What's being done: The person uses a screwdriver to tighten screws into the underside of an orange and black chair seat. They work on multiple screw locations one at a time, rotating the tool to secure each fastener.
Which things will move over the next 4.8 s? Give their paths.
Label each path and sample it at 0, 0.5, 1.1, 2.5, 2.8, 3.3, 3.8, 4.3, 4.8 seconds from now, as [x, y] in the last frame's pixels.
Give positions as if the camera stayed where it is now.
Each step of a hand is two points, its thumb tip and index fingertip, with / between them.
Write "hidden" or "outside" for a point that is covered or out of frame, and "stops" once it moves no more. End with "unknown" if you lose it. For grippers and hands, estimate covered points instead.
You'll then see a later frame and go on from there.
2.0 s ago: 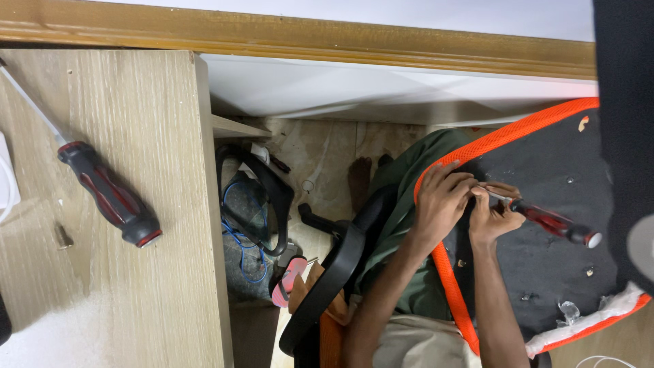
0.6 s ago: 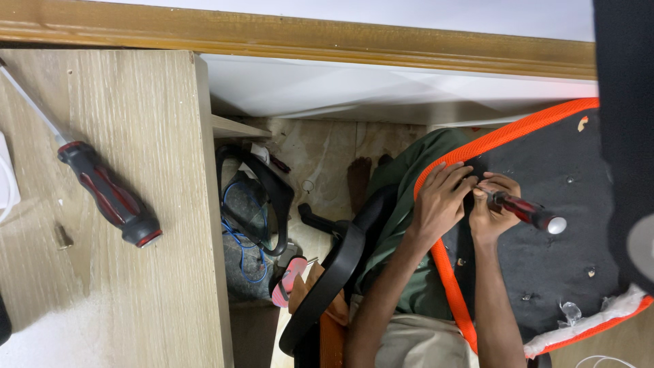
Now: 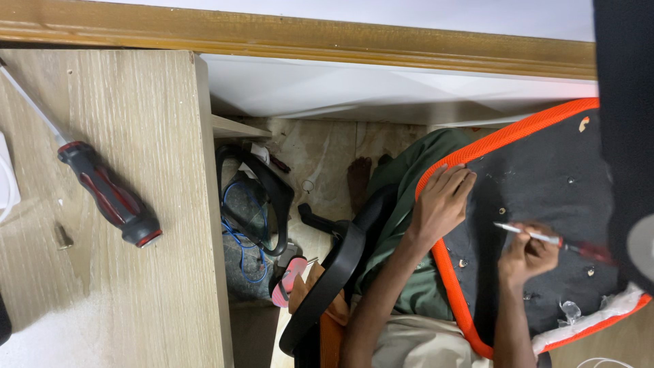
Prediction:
red and black screwdriver: [565, 244] [548, 240] [528, 249] [526, 248] [534, 250] [529, 249] [530, 247] [533, 249] [537, 246]
left hand: [465, 190]/[472, 173] [463, 182]/[431, 154] [460, 206]/[474, 191] [472, 223]/[480, 221] [479, 228]/[498, 227] [479, 228]/[491, 222] [483, 225]/[489, 219] stops
right hand: [523, 230]/[524, 227] [501, 233]/[507, 229] [480, 226]/[484, 224] [508, 243]/[524, 234] [523, 243]/[527, 229] [518, 255]/[525, 239] [521, 246]/[524, 231] [566, 255]/[539, 262] [516, 241]/[531, 221]

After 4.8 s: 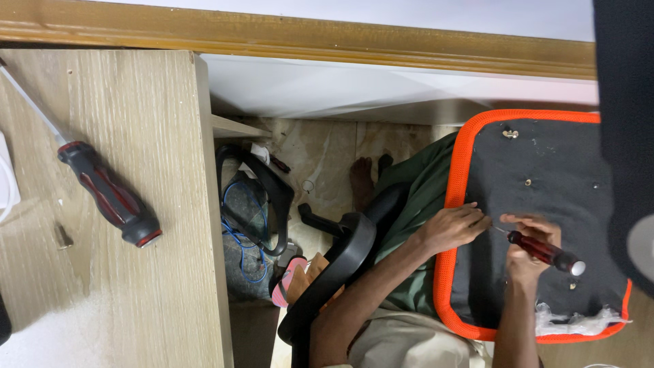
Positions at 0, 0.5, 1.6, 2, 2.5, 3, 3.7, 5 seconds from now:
right hand: [515, 243]/[529, 223] [510, 249]/[510, 232] [498, 230]/[523, 219] [492, 230]/[503, 227] [494, 234]/[509, 226] [498, 238]/[515, 227] [497, 232]/[508, 230] [502, 234]/[524, 227]

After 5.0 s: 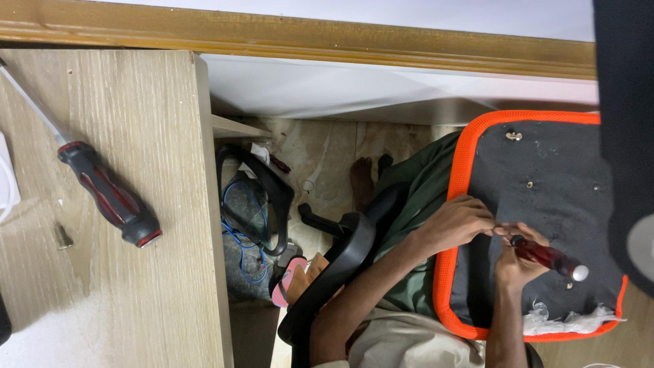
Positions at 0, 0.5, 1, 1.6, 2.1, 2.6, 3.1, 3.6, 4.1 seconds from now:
right hand: [503, 235]/[524, 227] [497, 235]/[523, 225] [500, 237]/[519, 233] [498, 240]/[518, 214] [504, 233]/[507, 230] [507, 232]/[512, 224] [496, 235]/[512, 224] [497, 236]/[513, 223] [500, 236]/[518, 231]

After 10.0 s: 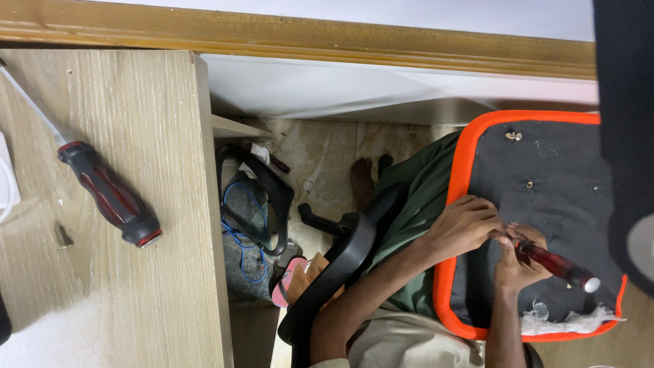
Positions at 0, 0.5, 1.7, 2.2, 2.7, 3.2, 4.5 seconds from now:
red and black screwdriver: [543, 257] [546, 259] [533, 263] [576, 274] [570, 266] [534, 278] [560, 260]
orange and black chair seat: [543, 220] [542, 220] [543, 220] [540, 221] [535, 222] [533, 217] [518, 230]
left hand: [493, 231]/[497, 224] [484, 232]/[496, 231] [489, 230]/[497, 218] [471, 217]/[478, 214] [492, 215]/[500, 204] [495, 197]/[499, 186] [514, 210]/[519, 198]
right hand: [501, 236]/[517, 230] [502, 234]/[519, 230] [495, 239]/[508, 221] [564, 238]/[569, 236] [552, 234]/[564, 230] [526, 249]/[527, 244] [558, 227]/[565, 222]

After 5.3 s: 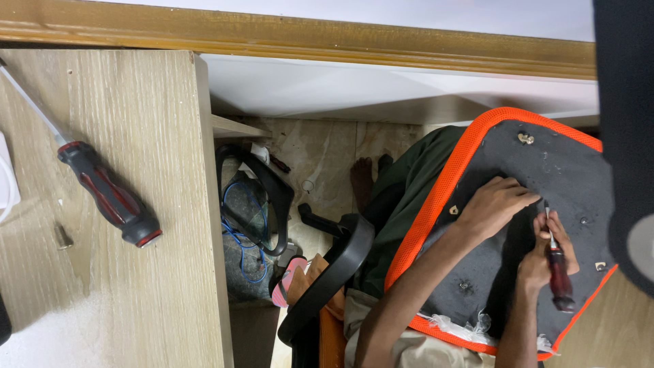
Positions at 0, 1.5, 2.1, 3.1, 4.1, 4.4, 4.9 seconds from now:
red and black screwdriver: [556, 261] [590, 238] [582, 230] [583, 213] [555, 205] [568, 216] [574, 210]
orange and black chair seat: [517, 230] [515, 229] [515, 229] [510, 228] [499, 223] stops
left hand: [520, 206]/[533, 195] [507, 214]/[528, 190] [509, 201]/[531, 185] [516, 202]/[528, 193] [490, 191]/[499, 183] [484, 192]/[500, 179] [513, 201]/[508, 170]
right hand: [545, 227]/[551, 222] [569, 221]/[569, 223] [554, 206]/[554, 208] [544, 206]/[547, 201] [509, 190]/[513, 192] [534, 196]/[542, 197] [534, 206]/[536, 208]

